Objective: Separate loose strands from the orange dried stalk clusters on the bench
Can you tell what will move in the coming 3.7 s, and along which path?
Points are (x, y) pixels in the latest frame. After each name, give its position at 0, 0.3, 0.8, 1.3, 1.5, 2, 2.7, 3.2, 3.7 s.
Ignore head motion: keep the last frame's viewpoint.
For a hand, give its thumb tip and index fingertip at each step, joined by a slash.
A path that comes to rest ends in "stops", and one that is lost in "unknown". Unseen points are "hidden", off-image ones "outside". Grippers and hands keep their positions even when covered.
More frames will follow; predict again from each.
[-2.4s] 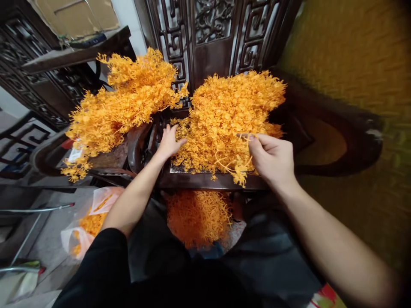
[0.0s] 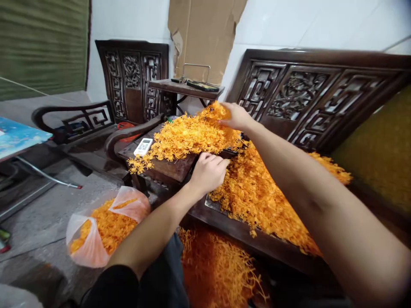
orange dried stalk cluster: (196, 132) (193, 132) (202, 132) (205, 130) (212, 131) (214, 131) (201, 130) (206, 128) (212, 128)
left hand: (224, 165)/(228, 163) (219, 144)/(219, 130) (200, 138)/(200, 132) (199, 115)/(197, 119) (199, 122)/(199, 122) (203, 138)/(198, 130) (184, 114)/(187, 112) (173, 121)/(171, 125) (181, 138)/(185, 134)

